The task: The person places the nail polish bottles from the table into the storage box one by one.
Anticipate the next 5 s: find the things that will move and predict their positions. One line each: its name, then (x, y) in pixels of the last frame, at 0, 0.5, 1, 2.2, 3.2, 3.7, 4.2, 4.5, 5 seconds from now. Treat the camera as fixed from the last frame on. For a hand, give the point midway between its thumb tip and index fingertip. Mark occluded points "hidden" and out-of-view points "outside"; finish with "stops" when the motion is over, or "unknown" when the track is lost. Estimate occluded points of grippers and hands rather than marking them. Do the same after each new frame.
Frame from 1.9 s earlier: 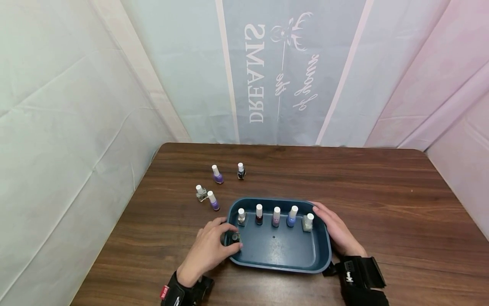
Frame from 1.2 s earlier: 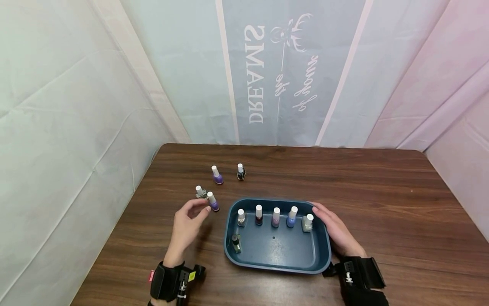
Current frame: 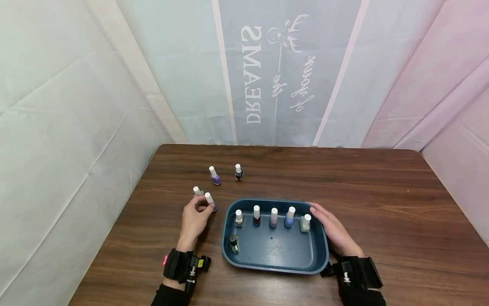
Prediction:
purple nail polish bottle with white cap: (211, 201) (210, 202) (211, 202) (210, 203) (212, 204) (217, 208) (225, 213) (230, 217) (237, 221)
left hand: (213, 203) (213, 203) (213, 203) (213, 205) (215, 207) (221, 211) (228, 216) (233, 219) (241, 225)

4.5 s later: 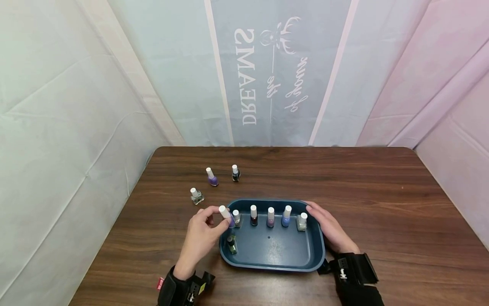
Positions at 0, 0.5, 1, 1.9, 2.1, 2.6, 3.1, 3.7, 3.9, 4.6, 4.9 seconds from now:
purple nail polish bottle with white cap: (227, 217) (234, 221) (241, 226) (250, 234) (251, 236) (253, 240) stops
left hand: (230, 219) (238, 224) (246, 229) (254, 238) (256, 240) (258, 244) stops

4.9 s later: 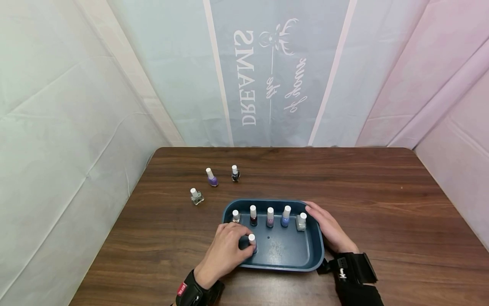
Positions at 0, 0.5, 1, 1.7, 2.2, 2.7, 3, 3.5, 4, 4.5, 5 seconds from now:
left hand: (257, 247) (258, 246) (256, 239) (223, 211) (199, 199) (194, 196) (191, 195) (195, 195) stops

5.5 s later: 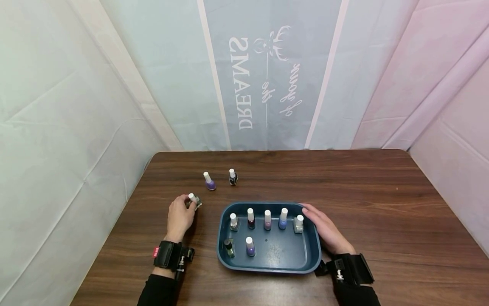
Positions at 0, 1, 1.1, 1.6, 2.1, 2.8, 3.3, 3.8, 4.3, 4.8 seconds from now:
square gray glitter nail polish bottle with white cap: (195, 201) (194, 202) (195, 203) (196, 203) (197, 204) (201, 210) (202, 213) (205, 215) (209, 220) (217, 225)
left hand: (194, 201) (194, 202) (194, 202) (196, 203) (199, 205) (203, 211) (204, 213) (206, 215) (211, 220) (221, 226)

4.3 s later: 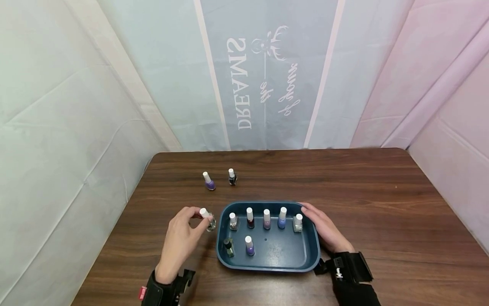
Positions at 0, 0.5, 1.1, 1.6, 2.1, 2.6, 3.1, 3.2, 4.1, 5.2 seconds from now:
square gray glitter nail polish bottle with white cap: (208, 219) (216, 224) (230, 229) (242, 233) (254, 235) (262, 237) (266, 237) (267, 238) (269, 244) (268, 245)
left hand: (210, 219) (220, 225) (233, 230) (246, 234) (260, 238) (267, 239) (272, 240) (272, 241) (275, 246) (273, 247)

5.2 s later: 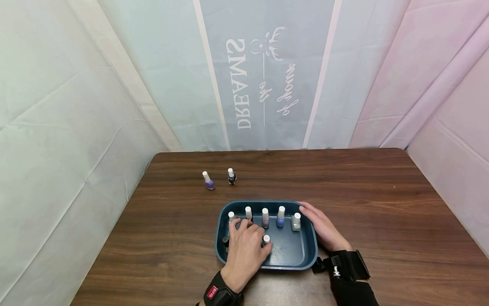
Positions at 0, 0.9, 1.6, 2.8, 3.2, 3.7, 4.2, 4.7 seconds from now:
left hand: (271, 245) (272, 244) (262, 228) (205, 188) (206, 188) (206, 186) (208, 183) (209, 183)

